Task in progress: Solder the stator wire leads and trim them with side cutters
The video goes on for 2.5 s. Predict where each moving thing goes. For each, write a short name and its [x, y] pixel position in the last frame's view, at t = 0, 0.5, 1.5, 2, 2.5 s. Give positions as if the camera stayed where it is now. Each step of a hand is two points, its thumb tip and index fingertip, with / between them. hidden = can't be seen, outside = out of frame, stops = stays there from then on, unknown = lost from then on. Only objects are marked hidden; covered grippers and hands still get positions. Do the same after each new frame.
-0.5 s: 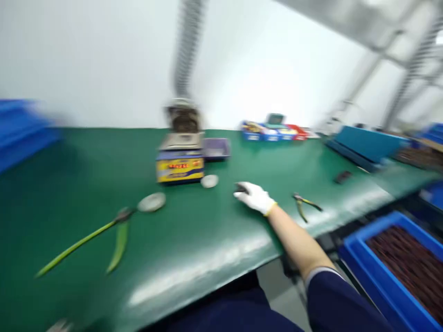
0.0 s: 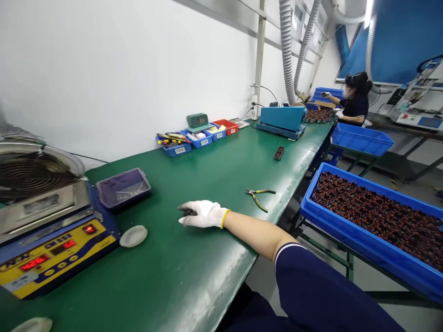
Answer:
right hand: [179, 223]/[178, 209] [190, 231]/[193, 212] [237, 289]/[235, 260] unknown

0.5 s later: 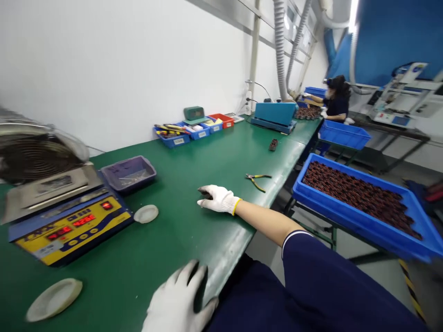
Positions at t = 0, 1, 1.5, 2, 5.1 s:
left hand: [209, 295]/[205, 267] [199, 294]/[199, 265] unknown
right hand: [199, 206]/[200, 192] [245, 244]/[241, 226] unknown

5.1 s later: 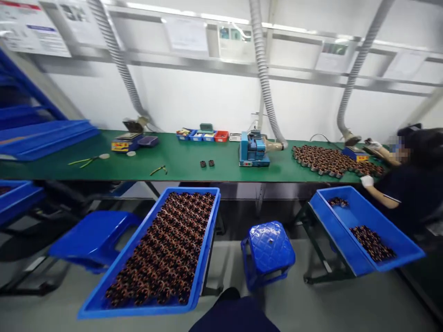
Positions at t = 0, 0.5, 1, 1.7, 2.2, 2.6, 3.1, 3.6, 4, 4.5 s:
copper-wound stator: [212, 163] [212, 163] [216, 170] [256, 177] [261, 165] [261, 160] [261, 158] [255, 162] [250, 165] [229, 172]

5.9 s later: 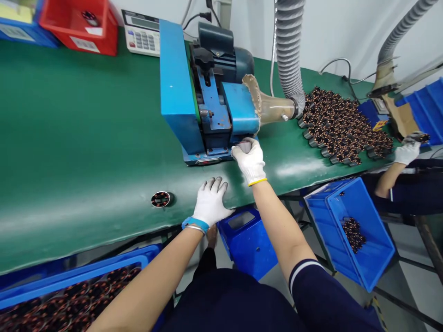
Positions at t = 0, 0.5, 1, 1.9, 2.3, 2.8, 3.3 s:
copper-wound stator: [245, 147] [246, 145] [247, 143] [247, 154] [247, 159] [244, 144] [243, 143]

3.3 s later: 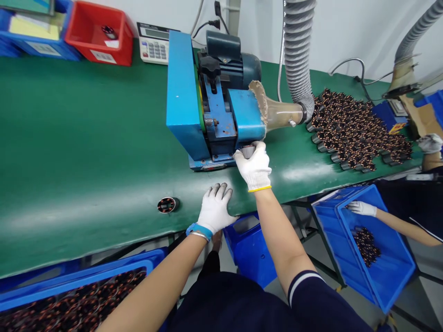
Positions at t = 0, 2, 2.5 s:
copper-wound stator: [248, 150] [263, 220] [256, 243]
right hand: [237, 152]/[251, 145] [271, 213]/[250, 216] [261, 236]/[246, 239]

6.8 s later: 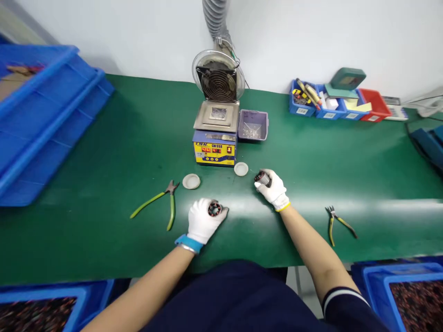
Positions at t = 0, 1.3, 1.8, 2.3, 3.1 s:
copper-wound stator: [215, 209] [218, 210] [218, 209] [209, 207] [234, 175]
copper-wound stator: [262, 179] [219, 117] [208, 109] [234, 145] [273, 198]
left hand: [224, 212]/[215, 209] [220, 213]/[219, 205] [220, 214]/[219, 202] [220, 212]/[215, 202] [239, 185]/[235, 175]
right hand: [256, 186]/[260, 173] [213, 117]/[230, 123] [203, 109]/[212, 112] unknown

